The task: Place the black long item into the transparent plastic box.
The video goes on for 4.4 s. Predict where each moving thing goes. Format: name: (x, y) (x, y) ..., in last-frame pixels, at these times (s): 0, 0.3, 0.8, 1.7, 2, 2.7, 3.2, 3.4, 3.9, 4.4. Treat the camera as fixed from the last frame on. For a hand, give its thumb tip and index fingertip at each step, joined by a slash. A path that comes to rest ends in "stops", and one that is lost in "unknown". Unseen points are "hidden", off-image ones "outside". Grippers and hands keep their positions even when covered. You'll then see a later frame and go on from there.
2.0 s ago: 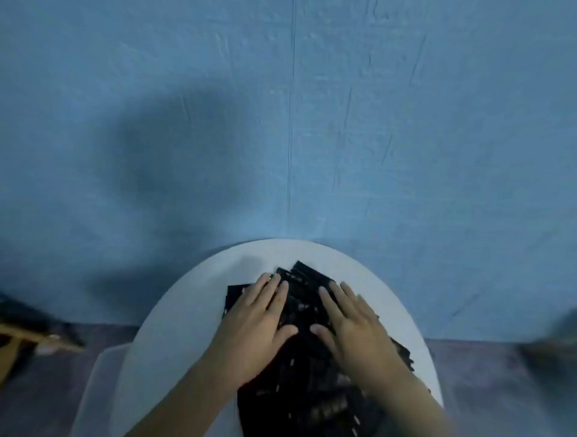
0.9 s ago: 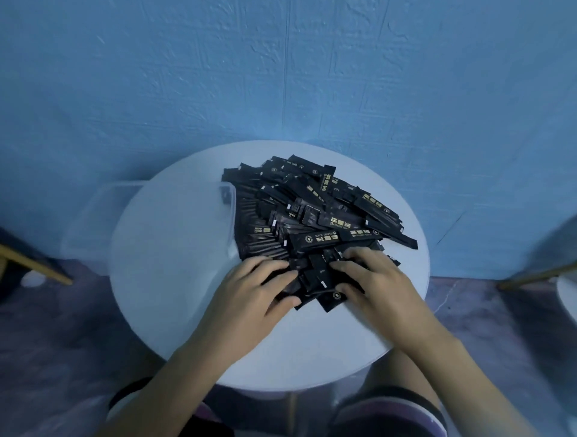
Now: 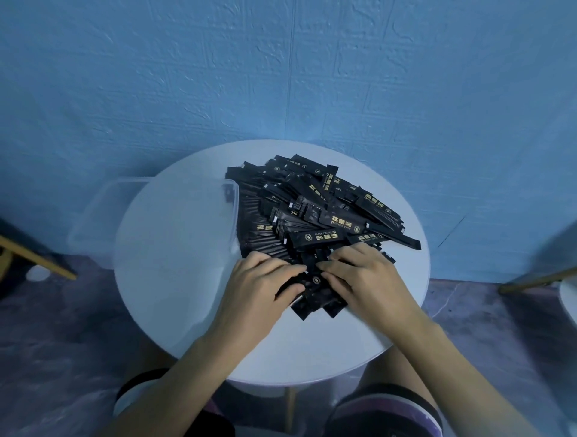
transparent plastic box: (158, 225) (158, 225) (158, 225) (158, 225) (158, 225) (195, 235) (193, 234) (199, 234) (202, 228) (193, 225)
bunch of black sachets: hidden (307, 261) (273, 228) (174, 222) (142, 260) (104, 268) (94, 261) (98, 258) (109, 256) (107, 256)
left hand: (302, 281)/(302, 265) (286, 258)/(284, 261) (214, 226)/(212, 225) (127, 238)/(111, 225) (137, 299)/(118, 267) (135, 311)/(119, 290) (133, 312)/(124, 281) (131, 308)/(117, 296) (122, 316)/(118, 314) (149, 300)/(130, 304)
right hand: (325, 273)/(320, 265) (310, 264)/(305, 255) (269, 225)/(272, 224) (162, 213)/(177, 218) (130, 254)/(150, 256) (131, 258)/(121, 259) (135, 262)/(114, 268) (139, 264)/(114, 268) (158, 256)/(131, 262) (336, 292)/(317, 278)

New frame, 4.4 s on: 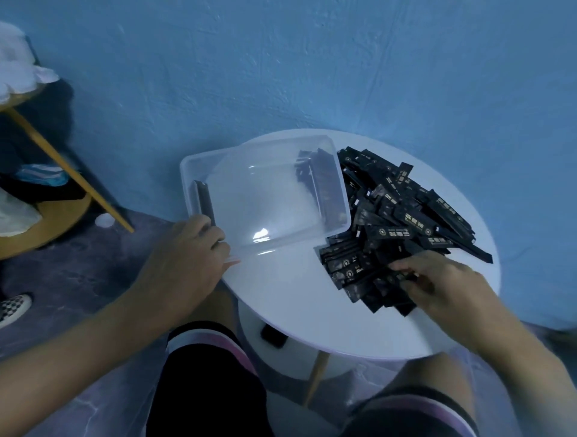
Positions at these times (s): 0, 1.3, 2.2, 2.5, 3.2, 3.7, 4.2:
transparent plastic box: (266, 196) (290, 196) (286, 196) (289, 196) (294, 200) stops
bunch of black sachets: (205, 205) (227, 206) (226, 203) (227, 203) hidden hidden hidden
bunch of black sachets: hidden (379, 280) (328, 229) (272, 205) (239, 211) (234, 209) (233, 207)
left hand: (233, 251)/(213, 252) (253, 251)/(237, 249) (249, 252)/(238, 249) (243, 261)/(239, 251) (252, 253)/(254, 233) (241, 253)/(240, 246) (239, 254)/(241, 249)
right hand: (405, 283)/(387, 265) (361, 284)/(346, 273) (319, 229)/(336, 223) (261, 193)/(265, 185) (250, 212)/(246, 208) (254, 212)/(244, 211) (229, 207)/(237, 198)

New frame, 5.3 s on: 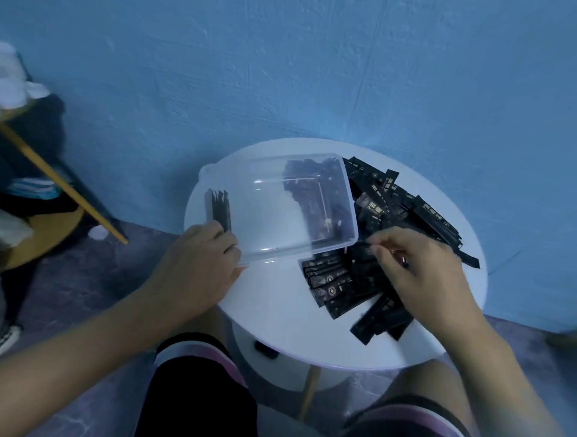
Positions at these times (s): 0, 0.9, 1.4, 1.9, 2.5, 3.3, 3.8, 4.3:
bunch of black sachets: hidden hidden hidden hidden (380, 242) (354, 171) (254, 222) (238, 219)
left hand: (243, 263)/(227, 261) (241, 258)/(225, 252) stops
right hand: (375, 249)/(368, 245) (396, 285)/(390, 266) (391, 261)/(383, 256) (380, 254)/(372, 238) (371, 247)/(364, 231) (347, 167)/(356, 159) (245, 222)/(257, 208) (246, 218)/(243, 218)

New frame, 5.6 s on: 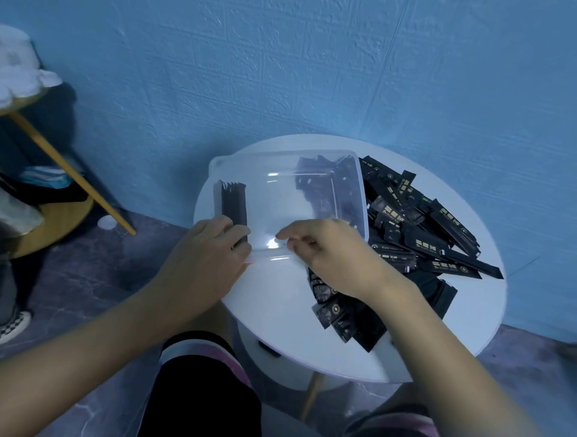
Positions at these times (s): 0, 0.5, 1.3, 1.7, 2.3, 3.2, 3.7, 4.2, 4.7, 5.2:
bunch of black sachets: hidden hidden (359, 269) (309, 215) (264, 224) (253, 214) (256, 209) hidden hidden hidden
right hand: (292, 240)/(276, 237) (371, 322)/(359, 289) (351, 270)/(342, 264) (319, 203)/(309, 203) (265, 212)/(266, 215) (281, 224)/(262, 217) (319, 219)/(305, 215) (363, 318)/(352, 272) (370, 313)/(358, 293) (366, 321)/(354, 300)

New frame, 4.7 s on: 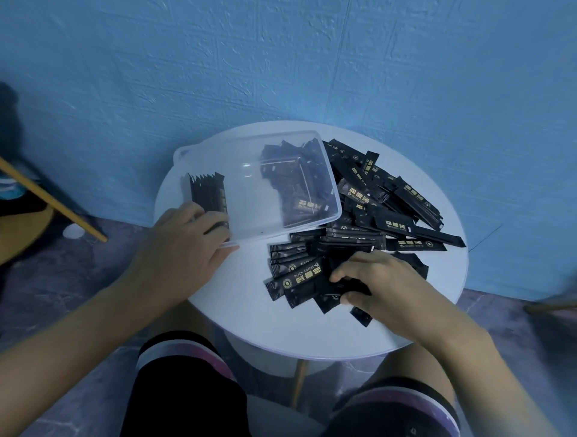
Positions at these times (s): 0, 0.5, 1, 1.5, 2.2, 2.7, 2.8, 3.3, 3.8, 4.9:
bunch of black sachets: (347, 287) (339, 289) (341, 273) (274, 181) (230, 203) (230, 202) (229, 202) (229, 202) (230, 203) hidden
left hand: (232, 242)/(221, 234) (231, 241)/(222, 234) (231, 241)/(221, 233) (237, 241)/(226, 235) (235, 244)/(233, 226) (235, 244)/(231, 233) (235, 244)/(231, 233) (237, 244)/(232, 235) (238, 241)/(228, 234) (240, 238)/(229, 230)
right hand: (338, 293)/(326, 275) (335, 301)/(323, 282) (324, 278)/(319, 274) (273, 163)/(272, 169) (242, 204)/(232, 182) (219, 191)/(221, 174) (220, 193)/(216, 174) (232, 202)/(226, 177) (272, 204)/(259, 195) (286, 274)/(281, 277)

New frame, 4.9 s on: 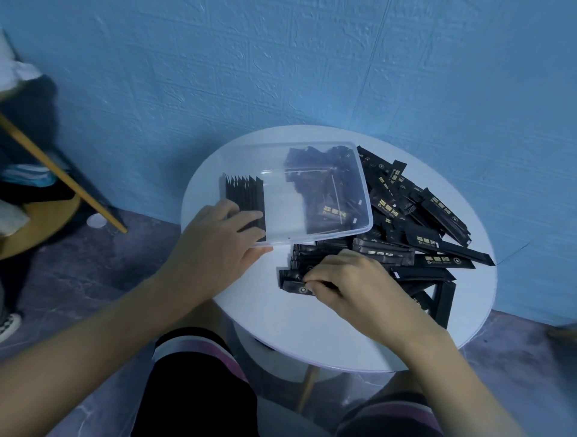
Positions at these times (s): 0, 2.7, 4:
bunch of black sachets: (316, 284) (262, 205) hidden
right hand: (310, 281)/(304, 283) (297, 214)/(274, 209) (318, 266)/(312, 259)

